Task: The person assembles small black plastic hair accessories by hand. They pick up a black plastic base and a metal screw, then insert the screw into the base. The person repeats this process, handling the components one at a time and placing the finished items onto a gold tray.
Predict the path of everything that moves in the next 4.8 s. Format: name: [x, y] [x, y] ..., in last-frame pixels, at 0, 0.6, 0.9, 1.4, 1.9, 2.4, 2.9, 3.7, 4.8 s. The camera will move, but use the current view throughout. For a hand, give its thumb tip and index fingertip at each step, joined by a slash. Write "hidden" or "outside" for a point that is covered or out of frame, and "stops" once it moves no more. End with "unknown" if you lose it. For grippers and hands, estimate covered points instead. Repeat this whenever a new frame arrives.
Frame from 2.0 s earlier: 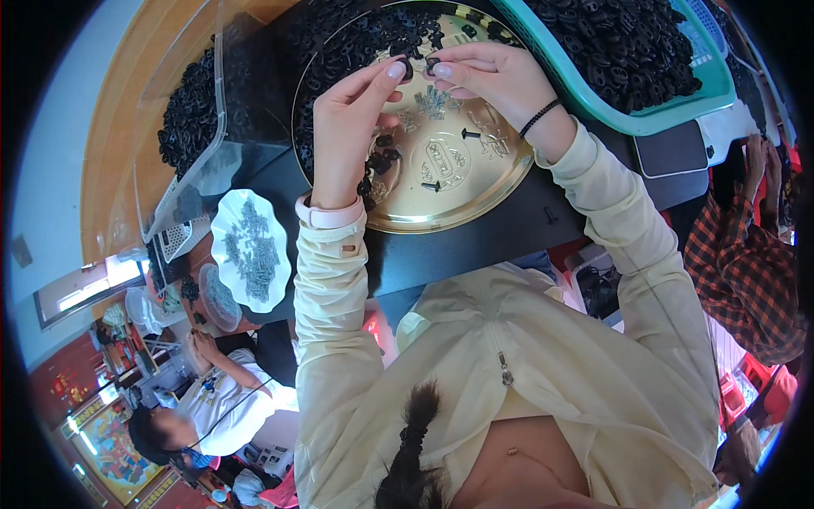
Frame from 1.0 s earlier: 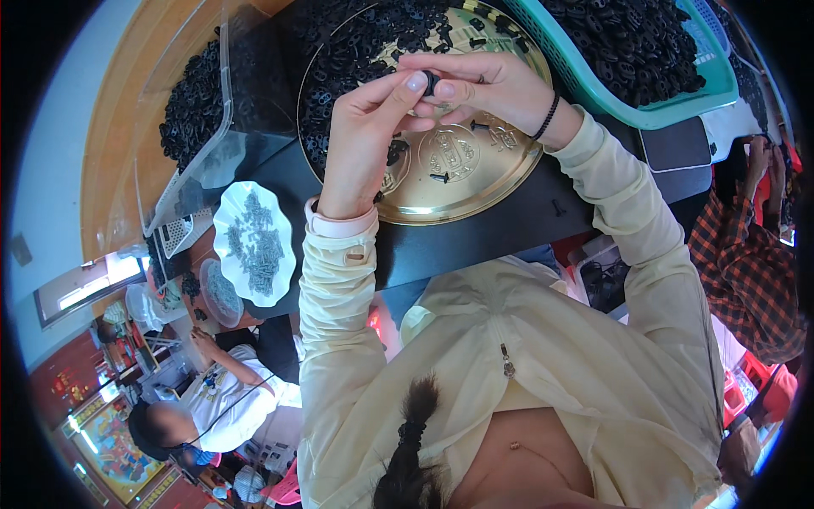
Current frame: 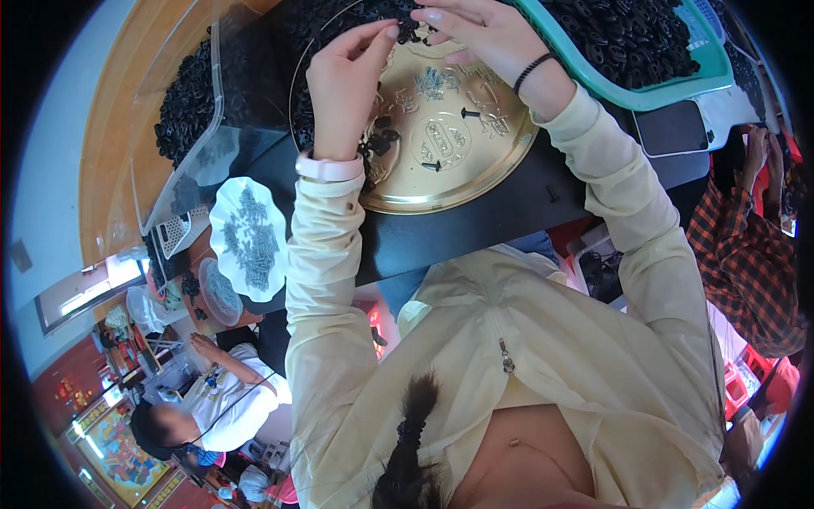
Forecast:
small black plastic insert: hidden [426, 29] [424, 40] [432, 31] [434, 31] [423, 75] [422, 75] [425, 76] [426, 61]
left hand: [393, 38]/[393, 36] [429, 105]/[428, 98] [435, 103]/[428, 91] [470, 112]/[471, 98] [486, 102]/[480, 86] [401, 83]/[400, 69] [405, 85]/[404, 77] [408, 85]/[406, 77] [360, 46]/[352, 31]
right hand: [431, 12]/[416, 3] [438, 27]/[430, 25] [435, 41]/[428, 40] [441, 33]/[444, 34] [442, 38]/[444, 34] [432, 80]/[430, 76] [431, 78]/[429, 80] [430, 86]/[431, 80] [429, 66]/[429, 62]

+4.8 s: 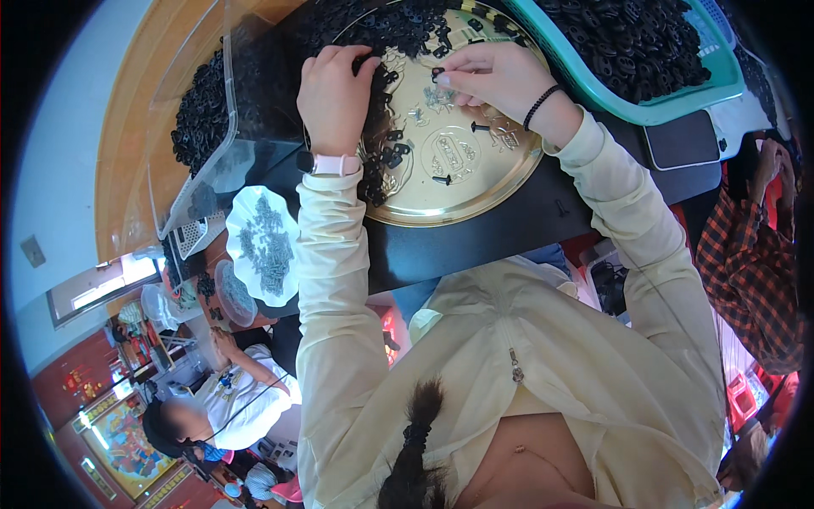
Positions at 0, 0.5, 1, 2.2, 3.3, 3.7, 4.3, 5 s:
black oval plastic shell: [361, 61] [411, 69] [418, 70] hidden hidden hidden hidden hidden
small black plastic insert: hidden hidden hidden hidden hidden [443, 36] [436, 55] [427, 85]
tiny metal spring: hidden hidden hidden hidden hidden hidden [411, 67] [419, 83]
left hand: [373, 58]/[365, 43] [399, 77]/[398, 54] [408, 83]/[408, 65] [387, 111]/[385, 92] [393, 111]/[389, 99] [395, 82]/[394, 71] [410, 75]/[405, 66] [413, 89]/[391, 77]
right hand: [441, 80]/[440, 75] [438, 72]/[430, 66] [440, 74]/[432, 66] outside [432, 43]/[433, 40] [455, 31]/[449, 39] [447, 50]/[435, 44] [435, 80]/[442, 56]

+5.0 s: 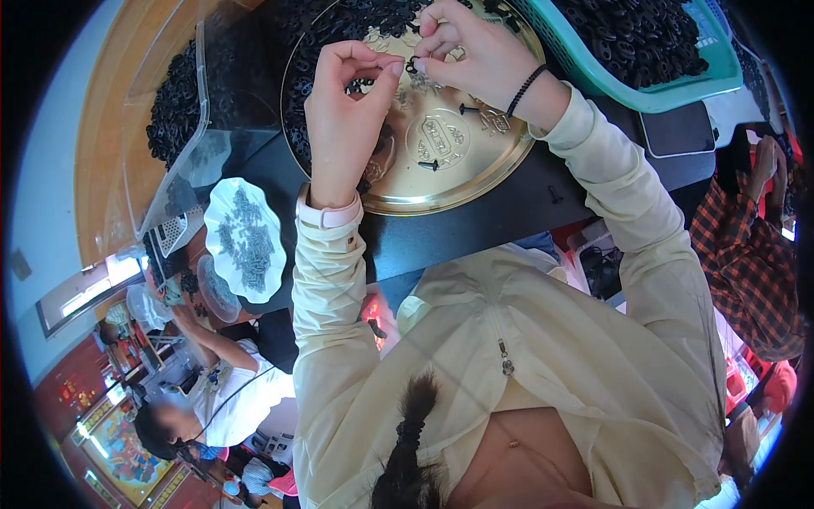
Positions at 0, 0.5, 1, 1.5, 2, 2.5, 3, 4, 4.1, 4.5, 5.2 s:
small black plastic insert: [412, 65] [419, 81] [431, 48] [422, 38] [410, 49] [411, 51] [406, 58] hidden hidden hidden hidden
black oval plastic shell: hidden hidden [323, 70] [365, 48] [390, 57] [387, 56] [393, 60] [394, 36] [386, 23] hidden hidden
tiny metal spring: [403, 64] [414, 83] hidden hidden hidden hidden hidden hidden hidden hidden hidden
left hand: [397, 70]/[373, 58] [409, 87]/[385, 79] [334, 69]/[329, 51] [352, 53]/[356, 46] [383, 66]/[380, 46] [378, 66]/[373, 42] [384, 69]/[384, 46] [372, 45]/[375, 32] [359, 41]/[362, 30] [396, 104]/[387, 92] [402, 95]/[397, 90]
right hand: [421, 60]/[429, 35] [424, 78]/[426, 60] [433, 48]/[421, 41] [427, 42]/[412, 28] [424, 48]/[410, 37] [422, 48]/[410, 40] [416, 57]/[396, 38] [402, 59]/[375, 24] [403, 29]/outside outside [459, 69]/[461, 60]

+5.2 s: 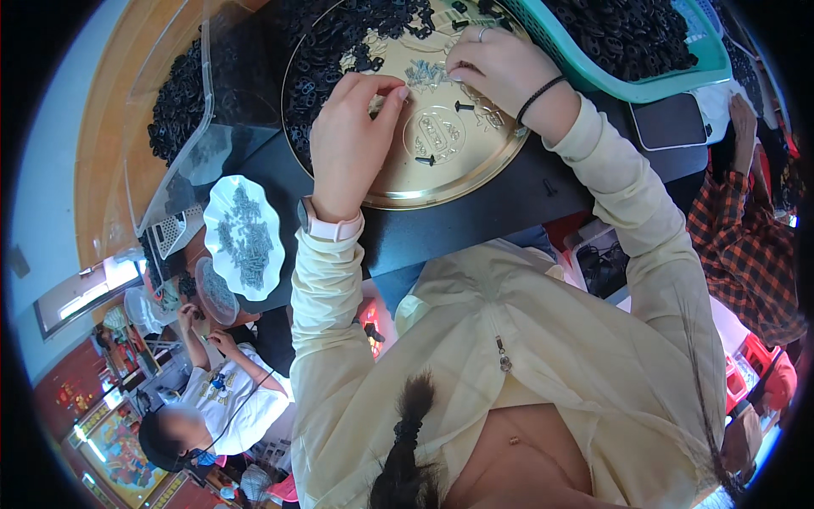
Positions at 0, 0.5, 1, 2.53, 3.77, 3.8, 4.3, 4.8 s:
small black plastic insert: hidden hidden [427, 34] [410, 77] [437, 79] [437, 80] [440, 90] [418, 68]
tiny metal spring: [450, 73] [412, 81] [401, 79] [400, 75] [423, 78] [424, 79] [433, 86] [408, 72]
left hand: [399, 93]/[394, 89] [408, 91]/[407, 70] [395, 83]/[390, 75] [391, 80]/[392, 74] [412, 85]/[410, 77] [412, 85]/[411, 77] [424, 94]/[421, 87] [401, 81]/[402, 73]
right hand: [454, 69]/[456, 60] [418, 79]/[417, 82] [431, 33]/[425, 24] [405, 68]/[409, 50] [401, 42]/[410, 26] [400, 43]/[409, 26] [400, 57]/[398, 34] [402, 48]/[396, 35]

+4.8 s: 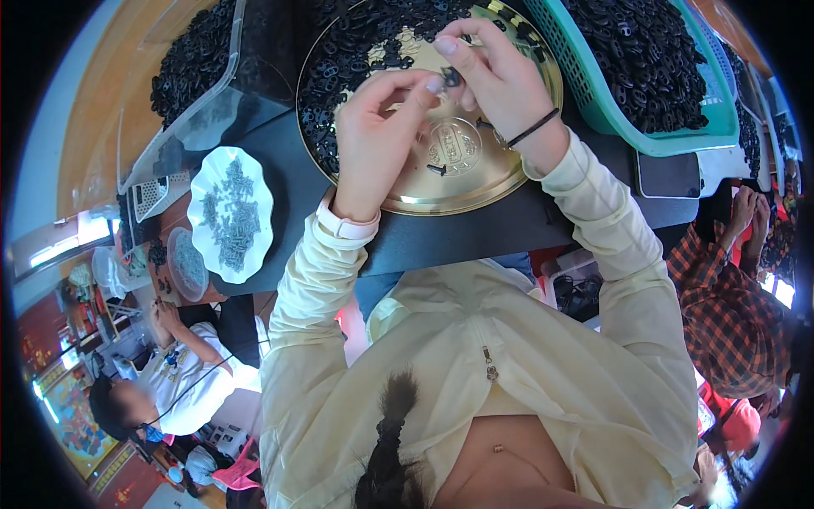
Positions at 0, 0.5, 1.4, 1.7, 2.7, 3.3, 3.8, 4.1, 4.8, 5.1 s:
small black plastic insert: [452, 78] [435, 75] [437, 61] [436, 62] [431, 71] [432, 68] hidden hidden hidden hidden
black oval plastic shell: hidden hidden [408, 57] [411, 59] [419, 69] [421, 69] [411, 82] [405, 86] hidden hidden
left hand: [434, 86]/[434, 79] [416, 86]/[415, 76] [400, 69]/[397, 53] [403, 72]/[402, 58] [412, 79]/[411, 63] [414, 80]/[410, 62] [398, 88]/[417, 77] [391, 89]/[413, 82] [375, 71]/[379, 57] [396, 88]/[395, 67]
right hand: [442, 54]/[437, 40] [445, 74]/[433, 60] [447, 66]/[436, 50] [447, 67]/[436, 52] [444, 73]/[433, 58] [444, 70]/[434, 59] [427, 85]/[395, 72] [418, 90]/[391, 76] [502, 5]/outside [476, 55]/[462, 42]

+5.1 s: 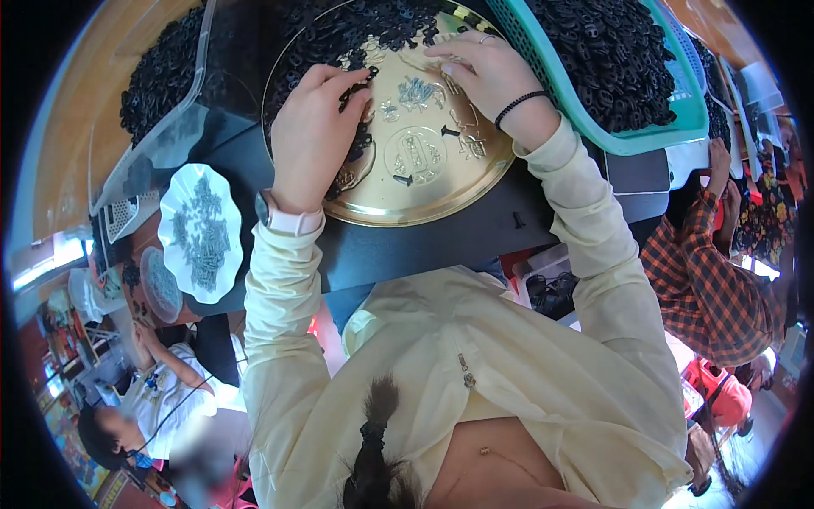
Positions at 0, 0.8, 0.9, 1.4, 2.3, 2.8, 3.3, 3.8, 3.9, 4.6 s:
small black plastic insert: hidden [413, 48] [422, 42] [432, 42] [419, 59] [416, 79] [423, 63] stops
black oval plastic shell: hidden hidden hidden hidden hidden hidden [289, 93] [392, 67] [394, 68] [385, 71]
tiny metal spring: hidden hidden hidden hidden [410, 64] [413, 83] hidden hidden hidden hidden
left hand: [363, 94]/[362, 73] [400, 58]/[397, 53] [414, 58]/[410, 46] [430, 98]/[428, 84] [405, 70]/[387, 55] [406, 85]/[384, 75] [289, 96]/[284, 77] [389, 76]/[382, 57] [389, 77]/[384, 58] [387, 75]/[381, 52]
right hand: [444, 58]/[430, 45] [417, 56]/[405, 44] [431, 47]/[419, 37] [441, 46]/[427, 35] [428, 60]/[419, 51] [427, 80]/[423, 68] [434, 66]/[422, 56] stops

